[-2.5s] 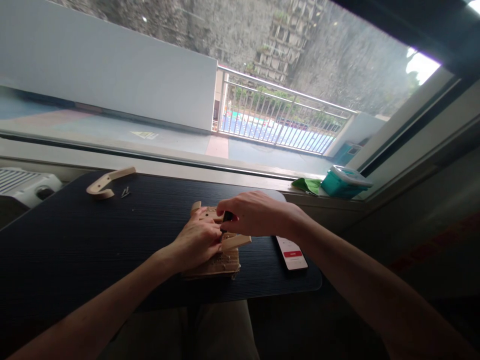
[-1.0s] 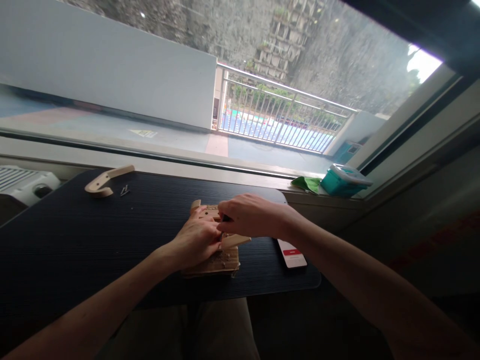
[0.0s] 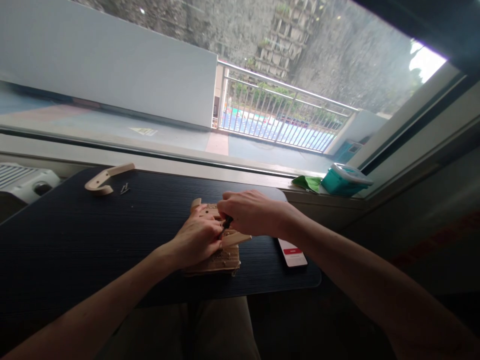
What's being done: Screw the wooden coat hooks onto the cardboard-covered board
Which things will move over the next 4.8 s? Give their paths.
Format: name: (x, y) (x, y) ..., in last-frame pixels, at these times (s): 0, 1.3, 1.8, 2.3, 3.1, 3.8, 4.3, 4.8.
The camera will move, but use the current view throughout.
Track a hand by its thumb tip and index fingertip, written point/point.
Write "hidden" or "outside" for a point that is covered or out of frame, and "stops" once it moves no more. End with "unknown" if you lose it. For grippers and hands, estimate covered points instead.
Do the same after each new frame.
right hand: (233, 225)/(226, 222) (222, 226)/(223, 223) (230, 228)/(223, 218) (231, 226)/(225, 223) (228, 226)/(223, 221) (220, 226)/(226, 227) stops

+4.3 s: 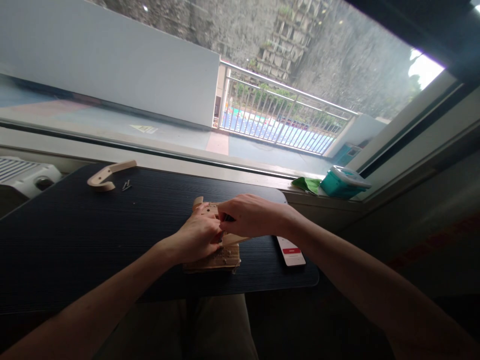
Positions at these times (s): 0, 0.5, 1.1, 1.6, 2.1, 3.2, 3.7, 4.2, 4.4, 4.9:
right hand: (223, 225)/(228, 228) (226, 224)/(229, 228) (227, 224)/(230, 229) (228, 223)/(231, 229) (227, 223)/(230, 229) (234, 221)/(235, 228) (233, 222)/(236, 229) (229, 223)/(232, 229) (226, 223)/(231, 226) (227, 219)/(229, 220)

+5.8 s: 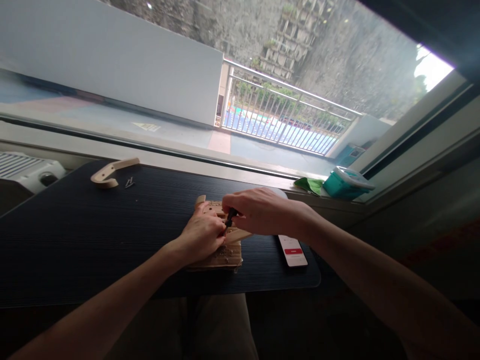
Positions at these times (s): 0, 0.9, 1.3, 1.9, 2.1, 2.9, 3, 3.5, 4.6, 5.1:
right hand: (234, 218)/(232, 217) (234, 218)/(232, 219) (232, 220)/(233, 221) (234, 220)/(233, 222) (230, 216)/(235, 219) (227, 218)/(231, 216) (227, 219)/(229, 214) (228, 218)/(230, 216) (228, 222)/(233, 228) (225, 220)/(232, 229)

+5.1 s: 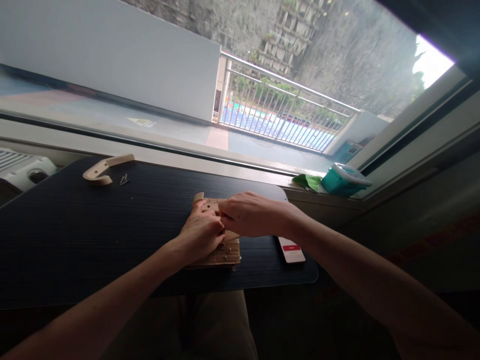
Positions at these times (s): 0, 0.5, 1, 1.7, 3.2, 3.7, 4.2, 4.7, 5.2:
wooden coat hook: (229, 236) (229, 236) (229, 236) (229, 237) (227, 235) (228, 236) (220, 237) stops
left hand: (226, 231)/(228, 232) (226, 230)/(227, 233) (225, 230)/(227, 233) (225, 230)/(228, 232) (224, 234)/(219, 240) (221, 236)/(226, 235) (187, 245)/(191, 222) (192, 237)/(194, 222) (192, 242)/(191, 218)
right hand: (223, 218)/(231, 226) (223, 217)/(230, 225) (223, 218)/(231, 226) (223, 218)/(231, 227) (235, 216)/(227, 221) (235, 220)/(232, 226) (237, 218)/(230, 224) (237, 217)/(230, 222) (234, 218)/(227, 223)

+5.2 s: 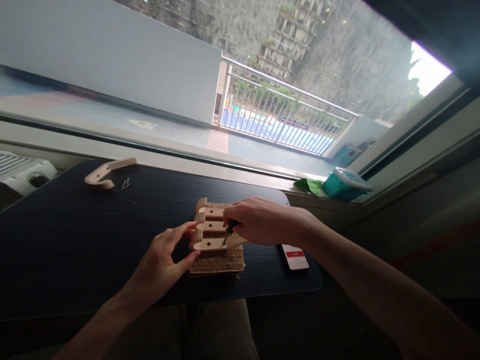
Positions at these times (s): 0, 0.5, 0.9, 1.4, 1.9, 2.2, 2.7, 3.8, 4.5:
wooden coat hook: (223, 244) (225, 244) (233, 243) stops
left hand: (197, 249)/(195, 224) (208, 250)/(217, 249) (231, 239)/(232, 237) (234, 235)/(230, 241) (233, 234)/(230, 241) (234, 234)/(230, 240) (232, 235)/(227, 241) (231, 241)/(227, 247) (231, 240)/(227, 245)
right hand: (240, 226)/(233, 231) (240, 227)/(233, 232) (240, 231)/(237, 236) (300, 238)/(287, 226) (297, 239)/(283, 225) (299, 223)/(288, 210) (246, 230)/(234, 233) (242, 228)/(235, 226) (240, 226)/(239, 227)

